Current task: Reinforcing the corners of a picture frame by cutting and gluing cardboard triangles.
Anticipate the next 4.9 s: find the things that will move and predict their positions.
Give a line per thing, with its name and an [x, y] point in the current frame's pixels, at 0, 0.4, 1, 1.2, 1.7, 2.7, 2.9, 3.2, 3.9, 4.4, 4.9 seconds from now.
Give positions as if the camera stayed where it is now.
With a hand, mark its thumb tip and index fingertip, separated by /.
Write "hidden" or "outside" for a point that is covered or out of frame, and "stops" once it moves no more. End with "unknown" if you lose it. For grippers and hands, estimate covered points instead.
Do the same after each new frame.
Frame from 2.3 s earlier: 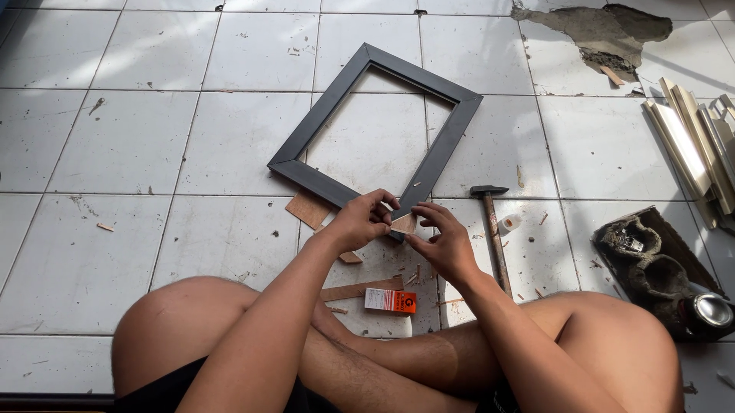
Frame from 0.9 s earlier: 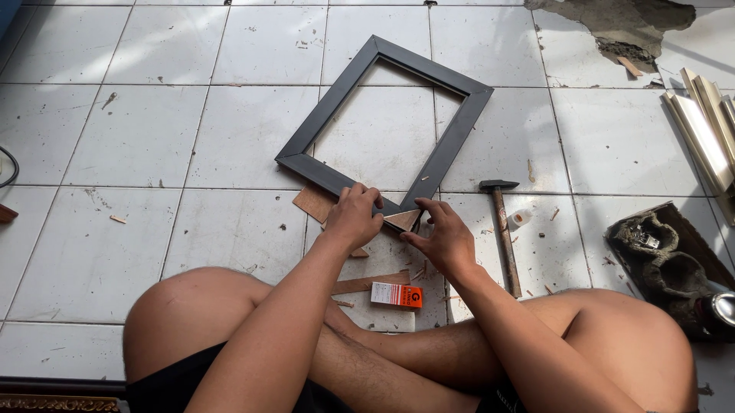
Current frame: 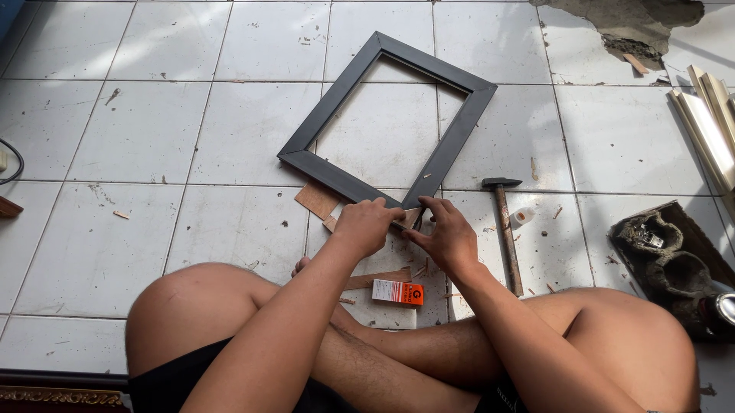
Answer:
dark grey picture frame: [387, 131] [387, 131] [387, 131] [387, 131] [387, 131] [386, 137] [384, 141] [381, 142] [377, 149] [378, 154] [395, 149]
brown cardboard triangle: [409, 218] [401, 218] [401, 224] [399, 227] [402, 235] [421, 231] [421, 231] [421, 231] [428, 233] [463, 209] [464, 128]
left hand: [378, 222]/[402, 211] [378, 230]/[395, 223] [377, 245]/[400, 224] [377, 248]/[401, 224] [369, 245]/[387, 216] [387, 231]/[395, 189] [394, 228]/[399, 193] [406, 225]/[407, 189] [409, 234]/[412, 191] [367, 245]/[358, 212] [424, 232]/[401, 204]
right hand: [406, 232]/[423, 199] [408, 237]/[414, 209] [417, 238]/[420, 215] [415, 256]/[414, 222] [415, 252]/[419, 218] [462, 225]/[435, 252] [450, 222]/[433, 241] [450, 209]/[434, 232] [428, 217]/[427, 230] [455, 198]/[465, 214] [424, 210]/[395, 231]

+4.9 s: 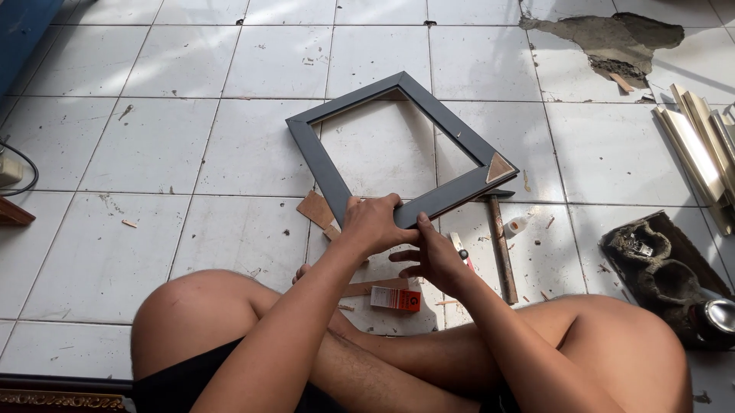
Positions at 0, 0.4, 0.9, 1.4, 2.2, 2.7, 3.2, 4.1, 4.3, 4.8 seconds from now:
dark grey picture frame: [395, 155] [376, 158] [352, 142] stops
brown cardboard triangle: hidden hidden hidden [422, 253] [400, 244] [403, 245] [403, 244] [404, 246] stops
red utility knife: [464, 257] [464, 257] [464, 257] [464, 257] [438, 275] [426, 281] [425, 280] [415, 271] [413, 269] [422, 289]
left hand: [423, 235]/[401, 208] [396, 247]/[399, 214] [367, 213]/[384, 198] [407, 241]/[419, 257] [390, 239]/[399, 252] [393, 242]/[402, 252] [393, 243]/[401, 252] [393, 243]/[403, 255] [393, 244]/[402, 255] [390, 244]/[395, 256]
right hand: [423, 213]/[395, 235] [438, 203]/[434, 210] [446, 269]/[445, 248] [432, 258]/[429, 251] [447, 272]/[444, 258] [428, 268]/[439, 276] [424, 267]/[440, 277] [419, 264]/[435, 278] [416, 260]/[432, 274] [421, 272]/[443, 288]

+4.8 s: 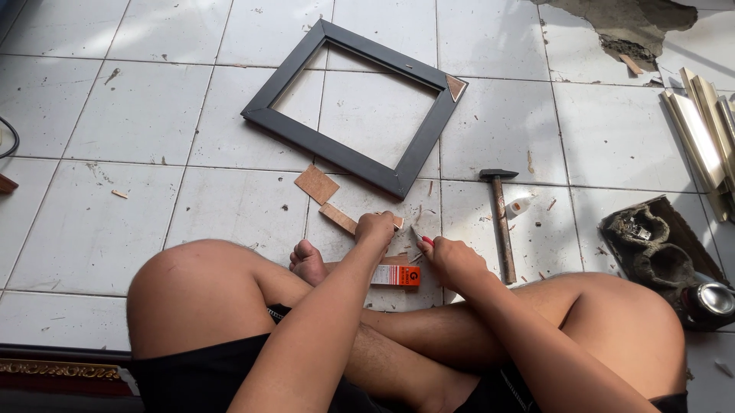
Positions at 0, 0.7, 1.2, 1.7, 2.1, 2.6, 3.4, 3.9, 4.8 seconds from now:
brown cardboard triangle: [397, 223] [431, 219] [400, 216] [400, 217] [399, 218] [395, 217] [400, 222] [408, 224] [408, 225]
red utility knife: [425, 242] [458, 224] [440, 231] [435, 238] [431, 239] [423, 238] [425, 236] [429, 237] [430, 234]
left hand: [388, 217]/[392, 229] [427, 219]/[429, 228] [406, 208]/[399, 222] [391, 208]/[393, 225] [391, 209]/[390, 224] [388, 209]/[386, 223] [390, 213]/[394, 224] [401, 217]/[401, 225] [403, 216]/[400, 229]
right hand: [418, 242]/[438, 260] [440, 233]/[450, 238] [432, 230]/[437, 239] [429, 240]/[439, 251] [424, 242]/[436, 251] [417, 241]/[433, 253] [418, 238]/[435, 253] [422, 238]/[440, 256] [426, 236]/[443, 246]

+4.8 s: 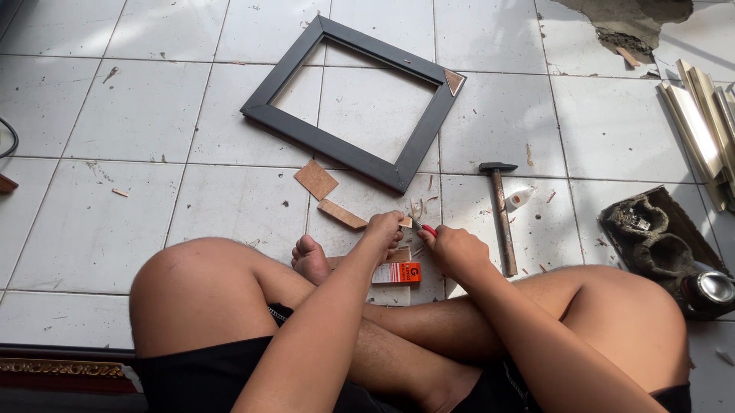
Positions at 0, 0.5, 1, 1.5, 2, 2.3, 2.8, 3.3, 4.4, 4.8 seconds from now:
dark grey picture frame: [353, 102] [353, 102] [353, 102] [362, 95] [372, 122] stops
brown cardboard triangle: [405, 221] [428, 216] [425, 212] [438, 198] [421, 205] [415, 207] [418, 208] [416, 204] [378, 186] [378, 186]
red utility knife: [427, 231] [493, 242] stops
small white glue bottle: [519, 200] [519, 200] [519, 200] [519, 200] [519, 200] [519, 200] [516, 202] [486, 182] [437, 210] [437, 211]
left hand: [400, 213]/[398, 225] [426, 226]/[417, 237] [419, 216]/[413, 218] [386, 213]/[385, 174] [394, 236]/[393, 199] [404, 245]/[410, 200] [404, 248]/[416, 206] [398, 240]/[405, 198] [395, 229]/[390, 186] [394, 229]/[389, 186]
right hand: [423, 233]/[441, 243] [446, 199]/[427, 199] [445, 207]/[445, 211] [461, 190]/[455, 196] [441, 191]/[440, 194] [466, 182]/[465, 180] [508, 211]/[536, 195] [477, 181]/[473, 184] [429, 213]/[439, 215] [429, 214]/[439, 217]

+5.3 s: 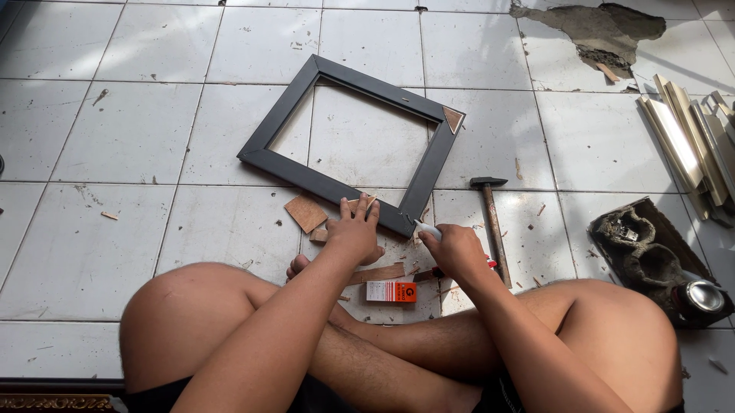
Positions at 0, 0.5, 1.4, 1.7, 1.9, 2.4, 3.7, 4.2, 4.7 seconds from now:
brown cardboard triangle: [363, 204] [364, 205] [363, 204] [364, 204] [364, 204] [364, 201] [399, 220] [407, 213] [405, 219]
small white glue bottle: [427, 231] [426, 229] [411, 240] [403, 230] [407, 234] [407, 233] hidden [465, 216] [465, 216]
left hand: [380, 249]/[374, 205] [381, 249]/[375, 205] [381, 247]/[374, 204] [381, 247]/[375, 204] [381, 248]/[374, 205] [364, 224]/[372, 203] [385, 216]/[396, 209] [386, 205]/[386, 188] [380, 206]/[376, 194]
right hand: [422, 236]/[434, 239] [419, 234]/[432, 238] [404, 247]/[417, 248] [396, 234]/[410, 237] [403, 241]/[419, 243] [401, 240]/[416, 244] [426, 223]/[441, 196] [408, 230]/[424, 196] [408, 236]/[422, 200]

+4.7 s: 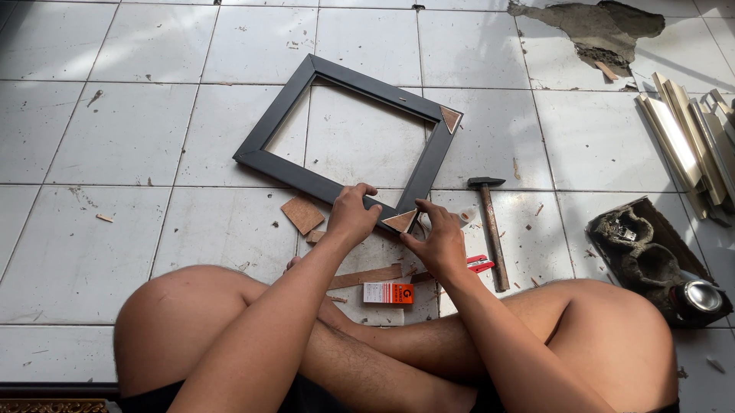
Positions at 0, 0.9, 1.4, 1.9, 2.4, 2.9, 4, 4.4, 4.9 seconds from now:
small white glue bottle: [466, 217] [466, 217] [466, 217] [466, 217] [474, 215] [415, 232] [448, 213] [522, 218] [509, 226]
left hand: [376, 208]/[373, 196] [375, 238]/[386, 219] [367, 253]/[386, 231] [372, 249]/[393, 222] [385, 242]/[395, 216] [403, 221]/[404, 215] [360, 190]/[364, 189] [372, 199]/[375, 220] [361, 240]/[345, 250]
right hand: [405, 238]/[419, 202] [413, 238]/[413, 216] [411, 246]/[406, 227] [422, 244]/[404, 225] [461, 215]/[472, 211] [402, 236]/[406, 240] [443, 215]/[446, 208] [513, 218]/[523, 210] [519, 232]/[546, 227]

